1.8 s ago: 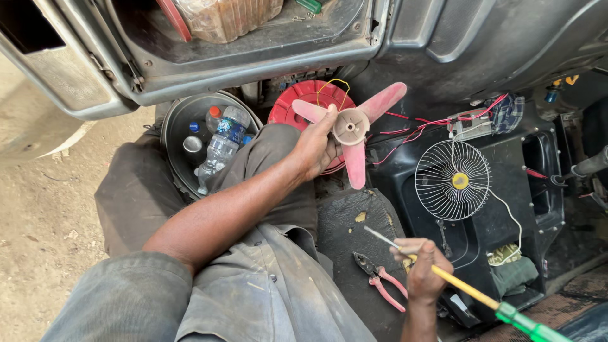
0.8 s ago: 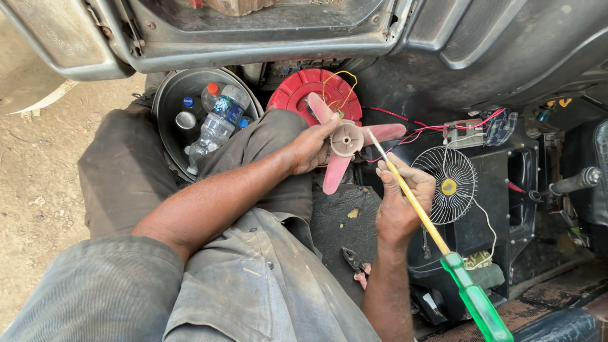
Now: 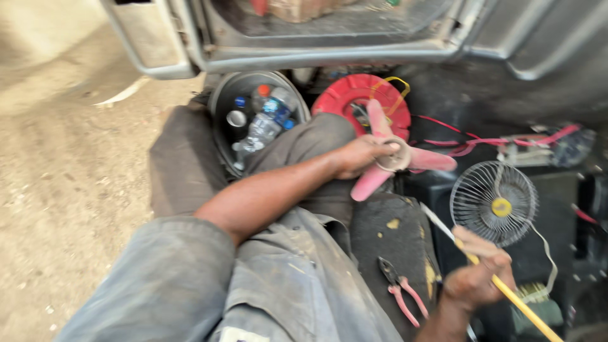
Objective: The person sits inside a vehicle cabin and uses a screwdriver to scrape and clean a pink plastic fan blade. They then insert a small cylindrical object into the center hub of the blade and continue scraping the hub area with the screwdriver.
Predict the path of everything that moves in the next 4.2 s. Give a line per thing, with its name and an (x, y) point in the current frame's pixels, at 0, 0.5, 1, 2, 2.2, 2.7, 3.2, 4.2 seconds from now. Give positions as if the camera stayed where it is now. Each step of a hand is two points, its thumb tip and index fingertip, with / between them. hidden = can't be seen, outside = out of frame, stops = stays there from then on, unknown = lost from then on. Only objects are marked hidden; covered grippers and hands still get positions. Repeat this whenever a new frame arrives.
pink three-blade plastic fan propeller: (392, 154) (395, 180) (396, 170) (396, 160) (393, 160) (382, 158) (373, 151) (359, 145)
screwdriver with green handle and yellow shaft: (505, 291) hidden hidden (395, 246) (393, 272) (386, 282) (371, 266) (371, 266)
left hand: (395, 147)/(402, 154) (400, 173)/(403, 179) (401, 165)/(404, 171) (399, 155)/(403, 162) (394, 153)/(400, 158) (384, 147)/(385, 153) (379, 143)/(380, 148) (365, 137)/(358, 144)
right hand: (496, 249)/(467, 245) (386, 209)/(381, 221) (360, 217)/(362, 221) (393, 234)/(402, 225) (402, 227)/(412, 215) (399, 224)/(408, 213) (412, 217)/(425, 213) (416, 220)/(414, 220)

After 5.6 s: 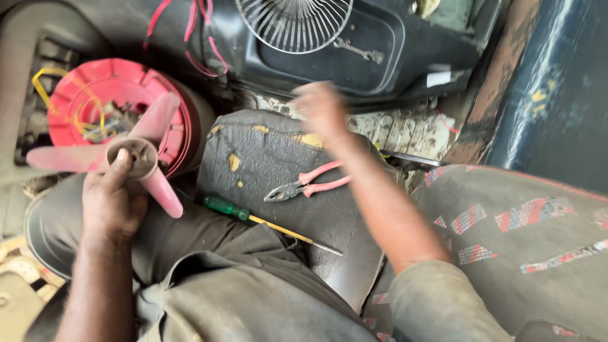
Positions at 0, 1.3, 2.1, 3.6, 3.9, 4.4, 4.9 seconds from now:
pink three-blade plastic fan propeller: (132, 158) (123, 165) (132, 158) (148, 157) (137, 156) (137, 160) (144, 160)
yellow-green scrap with thin string: hidden (227, 116) (52, 236) (55, 238) (47, 222) (52, 229) (50, 231)
left hand: (126, 154)/(136, 142) (115, 168)/(128, 149) (120, 160)/(136, 143) (138, 154)/(149, 141) (128, 156)/(144, 142) (122, 160)/(137, 143) (136, 159)/(148, 146)
right hand: (305, 102)/(305, 95) (277, 99)/(273, 87) (117, 162)/(93, 163) (115, 155)/(97, 158) (118, 150)/(104, 150) (117, 158)/(105, 157) (116, 163)/(103, 165)

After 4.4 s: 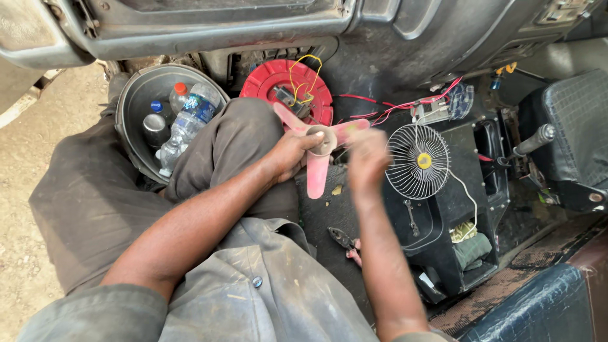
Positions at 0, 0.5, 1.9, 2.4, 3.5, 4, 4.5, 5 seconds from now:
pink three-blade plastic fan propeller: (320, 140) (320, 143) (324, 148) (321, 140) (317, 136) (318, 137) (324, 122) (319, 122)
yellow-green scrap with thin string: (351, 130) (341, 128) hidden (364, 128) (357, 128) (379, 115) (341, 147) (333, 143)
left hand: (321, 133)/(330, 135) (324, 140)/(331, 142) (326, 143)/(330, 143) (323, 135)/(330, 135) (321, 133)/(327, 134) (320, 132)/(327, 132) (329, 131)/(329, 111) (317, 117)/(318, 106)
right hand: (352, 136)/(351, 130) (346, 136)/(343, 130) (370, 153)/(368, 152) (365, 132)/(367, 131) (347, 126)/(346, 133) (379, 119)/(377, 119) (342, 151)/(343, 145) (332, 145)/(336, 143)

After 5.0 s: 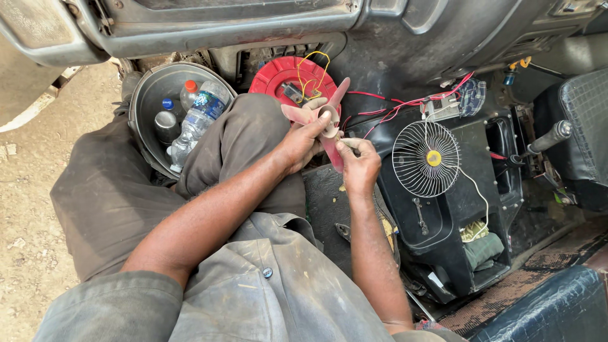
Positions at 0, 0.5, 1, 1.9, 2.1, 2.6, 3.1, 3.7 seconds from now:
pink three-blade plastic fan propeller: (327, 120) (348, 132) (322, 134) stops
yellow-green scrap with thin string: (340, 141) (354, 127) (372, 111) (343, 126) (339, 128) (342, 128) (353, 130) (342, 127)
left hand: (325, 115)/(326, 104) (320, 137)/(343, 114) (329, 122)/(336, 127) (329, 121)/(340, 131) (328, 121)/(338, 129) stops
right hand: (340, 143)/(343, 141) (372, 132)/(373, 129) (368, 116)/(370, 111) (352, 130)/(349, 120) (357, 129)/(348, 121) (349, 133)/(346, 123) (360, 128)/(358, 121) (344, 131)/(347, 122)

